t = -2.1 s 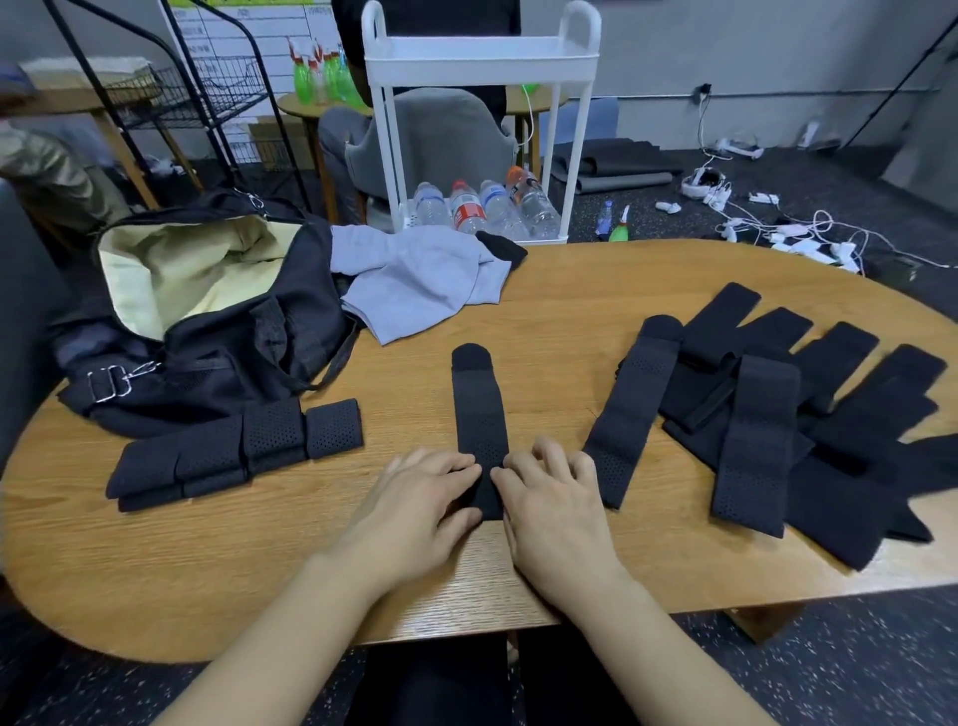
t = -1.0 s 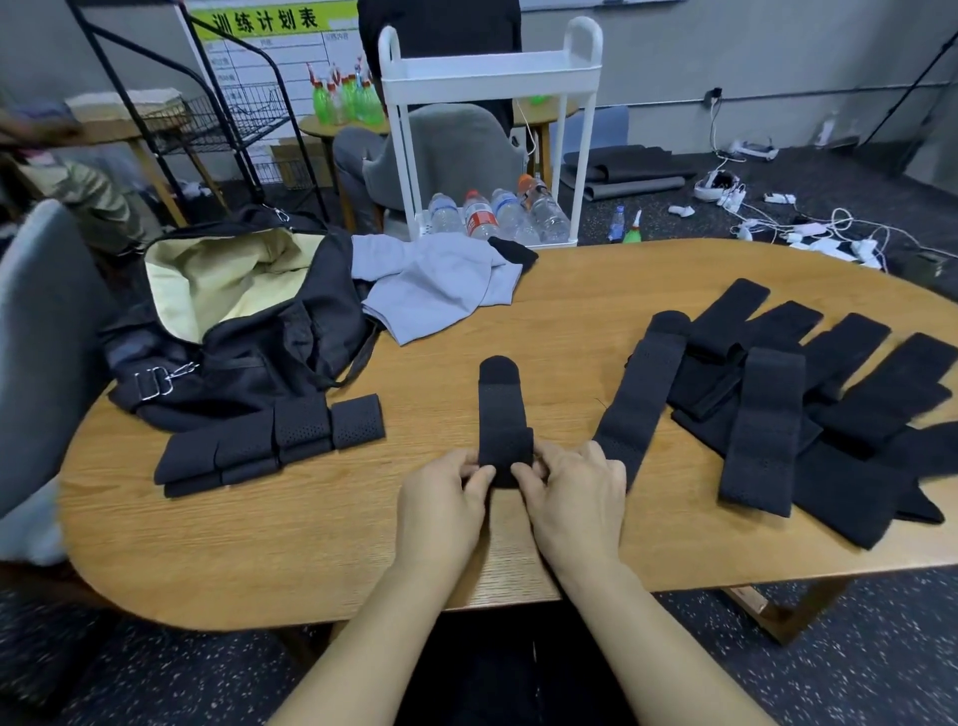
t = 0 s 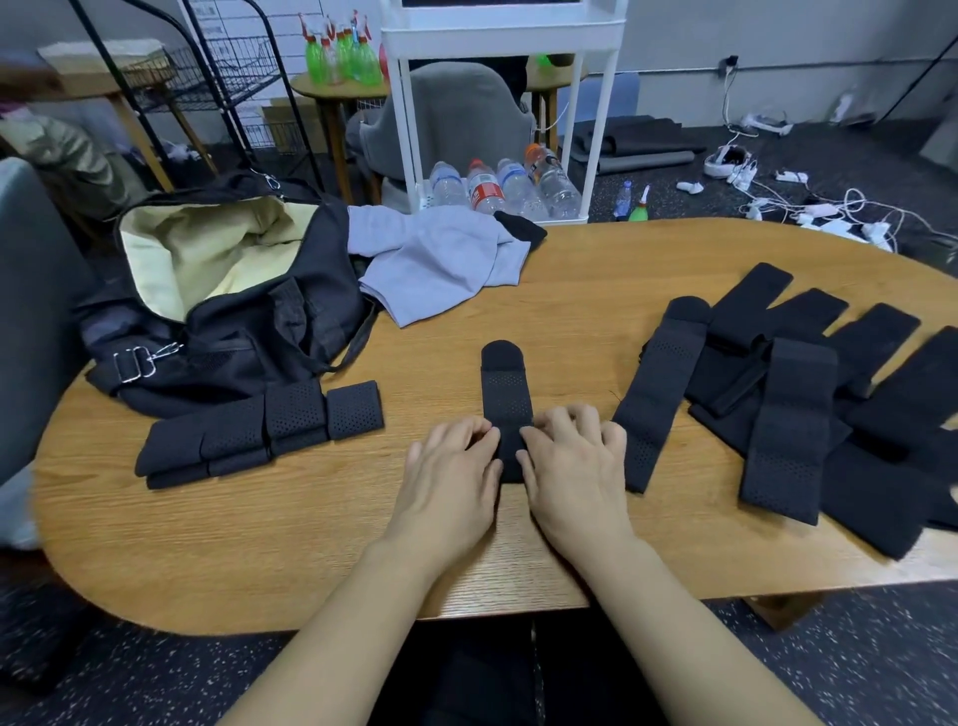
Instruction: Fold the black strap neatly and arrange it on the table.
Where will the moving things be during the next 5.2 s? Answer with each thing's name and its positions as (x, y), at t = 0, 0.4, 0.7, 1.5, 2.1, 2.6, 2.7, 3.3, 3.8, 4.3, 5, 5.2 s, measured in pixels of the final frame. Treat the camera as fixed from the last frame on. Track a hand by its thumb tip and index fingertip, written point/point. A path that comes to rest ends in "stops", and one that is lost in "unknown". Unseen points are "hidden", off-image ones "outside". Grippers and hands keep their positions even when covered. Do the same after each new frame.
black elastic strap: (507, 412) (512, 452) (514, 436) (510, 426) (508, 429) (515, 472) (515, 461) (512, 439) (515, 439) (482, 469) (341, 393) (342, 393)
left hand: (501, 457)/(501, 424) (520, 521)/(508, 462) (493, 477)/(502, 451) (497, 445)/(495, 413) (506, 469)/(503, 425) (518, 506)/(506, 456) (496, 488)/(513, 463) (497, 432)/(493, 425) (500, 449)/(497, 406) (475, 502)/(485, 472) (321, 428)/(338, 404) (310, 441)/(337, 403)
right hand: (527, 450)/(534, 448) (521, 519)/(528, 488) (542, 472)/(534, 464) (540, 458)/(542, 435) (542, 466)/(532, 443) (544, 510)/(533, 479) (534, 478)/(531, 468) (527, 438)/(547, 443) (522, 451)/(537, 437) (493, 502)/(490, 468) (361, 421)/(356, 395) (361, 427)/(360, 402)

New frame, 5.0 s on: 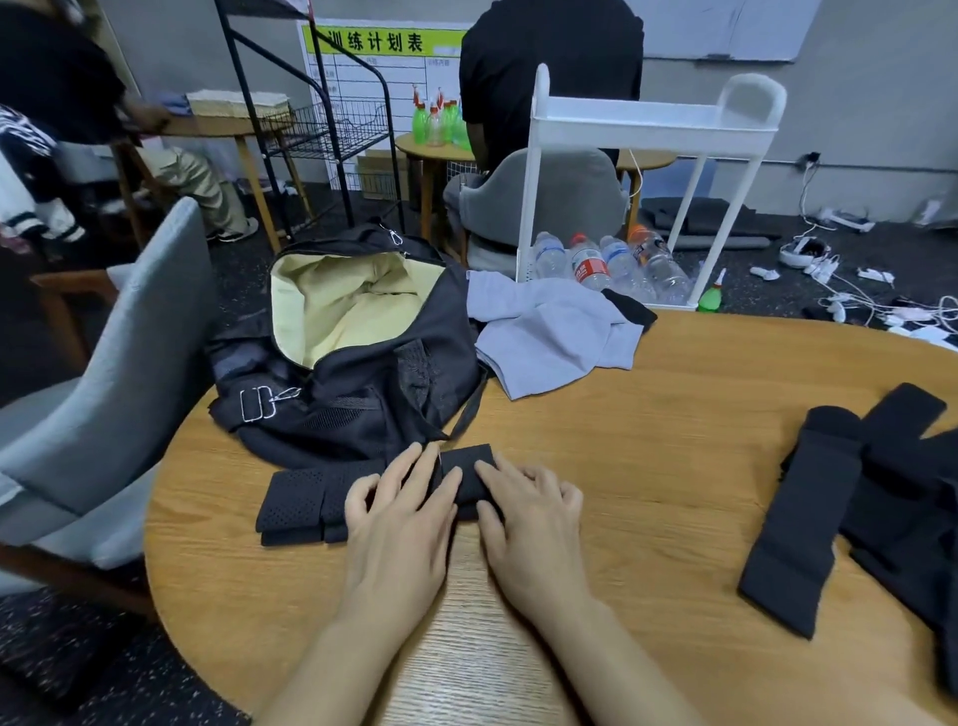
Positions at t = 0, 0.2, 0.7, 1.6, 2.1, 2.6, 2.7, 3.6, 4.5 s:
black elastic strap: (804, 518) (804, 518) (804, 518) (763, 509) (672, 548) (675, 551) (674, 551) (682, 549) (656, 508)
left hand: (444, 509)/(455, 480) (432, 522)/(455, 480) (448, 516)/(462, 477) (765, 592)/(788, 534) (683, 657)/(682, 604) (672, 663)/(669, 616) (671, 665)/(669, 618) (683, 679)/(680, 610) (663, 585)/(655, 523)
right hand: (483, 507)/(477, 475) (482, 513)/(477, 481) (487, 511)/(490, 470) (780, 597)/(777, 556) (693, 628)/(687, 587) (721, 656)/(691, 610) (710, 625)/(681, 587) (764, 572)/(733, 502) (698, 564)/(698, 543)

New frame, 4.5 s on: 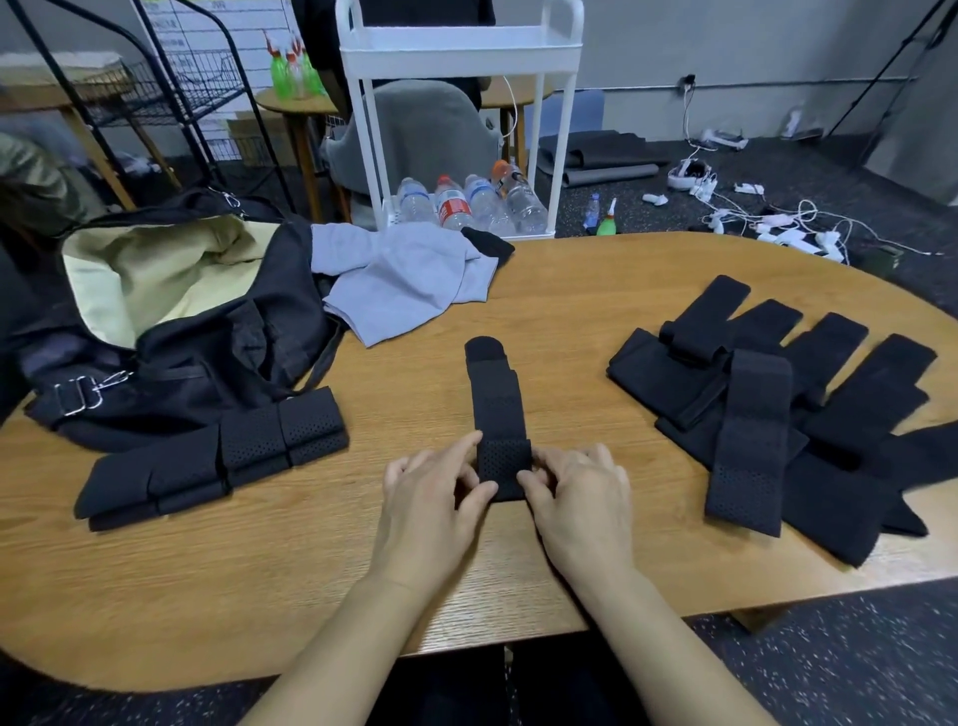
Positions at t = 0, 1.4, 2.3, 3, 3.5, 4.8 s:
black elastic strap: (498, 421) (507, 463) (500, 431) (501, 429) (506, 465) (506, 442)
left hand: (493, 483)/(484, 432) (484, 515)/(498, 492) (482, 452)/(482, 462) (499, 480)/(492, 450) (496, 534)/(492, 494) (496, 481)/(496, 441)
right hand: (521, 459)/(525, 442) (541, 524)/(523, 488) (523, 455)/(530, 448) (528, 462)/(529, 462) (537, 550)/(522, 505) (532, 484)/(530, 453)

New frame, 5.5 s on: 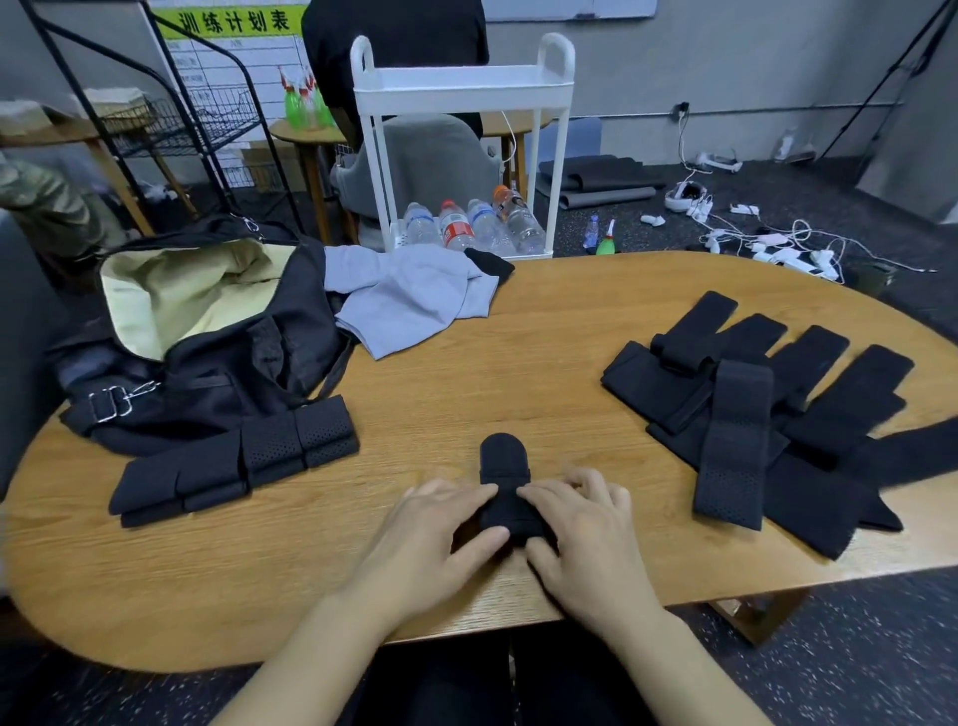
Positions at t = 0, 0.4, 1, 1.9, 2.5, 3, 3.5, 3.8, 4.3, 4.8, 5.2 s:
black elastic strap: (506, 489) (503, 471) (495, 463) (469, 504) (211, 441) (210, 448) stops
black elastic strap: (735, 442) (735, 442) (735, 442) (735, 442) (735, 442) (735, 442) (735, 442) (735, 442) (733, 439) (651, 430) (501, 453)
left hand: (513, 536)/(504, 476) (484, 483)/(487, 480) (485, 459)/(478, 422) (463, 519)/(467, 465) (189, 475)/(211, 434) (176, 477)/(198, 433) (332, 458)/(343, 416) (476, 455)/(484, 412) (653, 488)/(659, 437) (516, 477)/(517, 439) (444, 485)/(449, 443)
right hand: (532, 540)/(516, 498) (521, 471)/(524, 455) (517, 471)/(515, 444) (480, 532)/(478, 497) (212, 465)/(221, 444) (228, 475)/(235, 451) (389, 452)/(394, 425) (536, 450)/(539, 418) (718, 532)/(726, 476) (581, 535)/(587, 482) (490, 571)/(479, 517)

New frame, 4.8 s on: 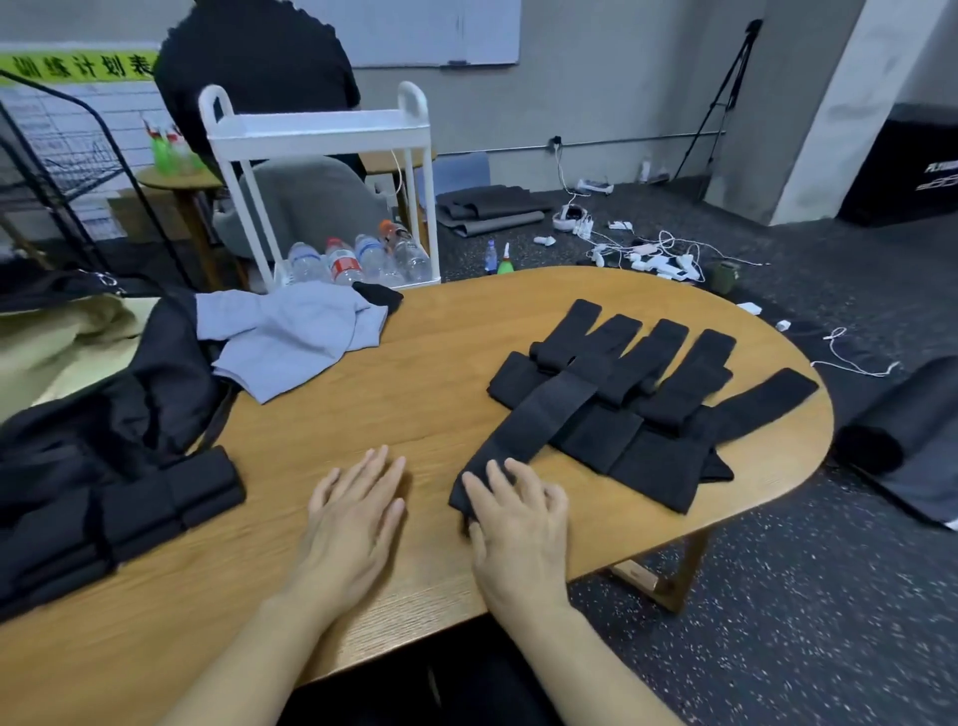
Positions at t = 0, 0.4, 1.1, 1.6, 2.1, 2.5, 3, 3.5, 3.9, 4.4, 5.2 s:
black elastic strap: (528, 430) (388, 477) (394, 469) (399, 465) (388, 454) (387, 438) (391, 439) (386, 441) (395, 473) (390, 453) (392, 450)
left hand: (402, 496)/(407, 460) (328, 518)/(337, 476) (382, 544)/(391, 517) (386, 535)/(395, 514) (374, 551)/(388, 489) (375, 491)/(360, 445) (378, 501)/(380, 464) (388, 511)/(384, 459) (377, 540)/(388, 500) (379, 486)/(370, 464) (385, 480)/(391, 459)
right hand: (475, 541)/(474, 489) (385, 594)/(373, 544) (411, 471)/(374, 451) (425, 424)/(396, 402) (437, 537)/(397, 484) (406, 474)/(407, 458) (410, 489)/(412, 458) (410, 497)/(407, 480) (443, 540)/(422, 492) (421, 500)/(422, 473) (419, 491)/(419, 488)

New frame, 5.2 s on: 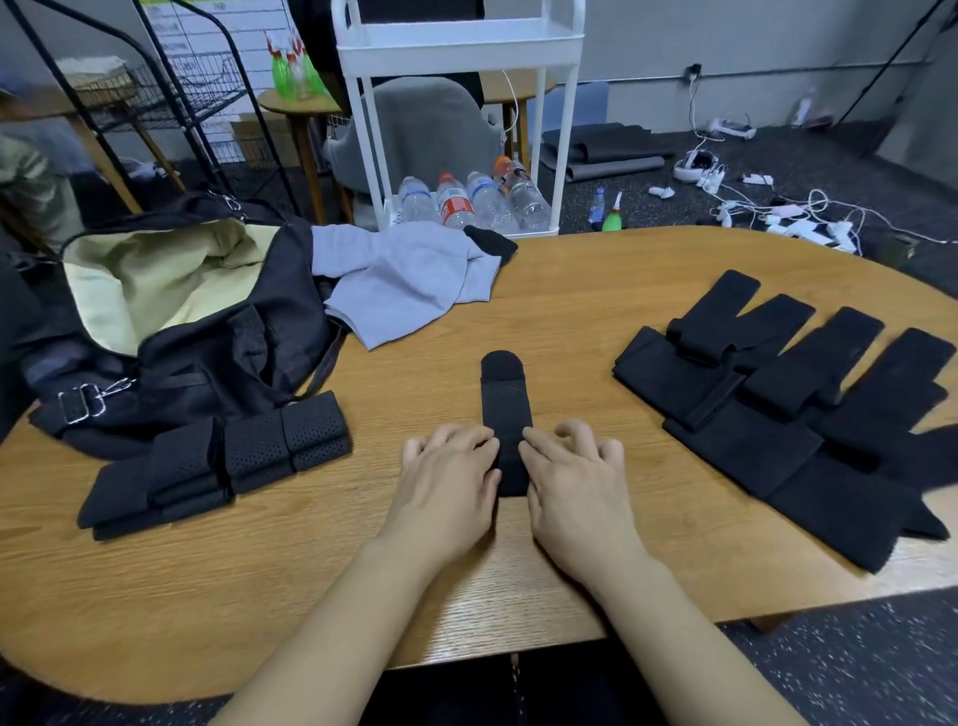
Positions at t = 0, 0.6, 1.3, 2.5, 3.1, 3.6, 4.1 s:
black elastic strap: (507, 424) (512, 462) (514, 452) (506, 450) (511, 519) (503, 473) (499, 470)
left hand: (499, 458)/(505, 433) (504, 521)/(512, 470) (494, 476)/(491, 461) (509, 482)/(507, 428) (492, 558)/(508, 497) (485, 485)/(479, 507) (479, 459)/(472, 446)
right hand: (537, 477)/(532, 470) (543, 551)/(539, 517) (541, 478)/(540, 458) (540, 476)/(530, 466) (545, 574)/(530, 529) (529, 468)/(529, 451) (522, 462)/(526, 445)

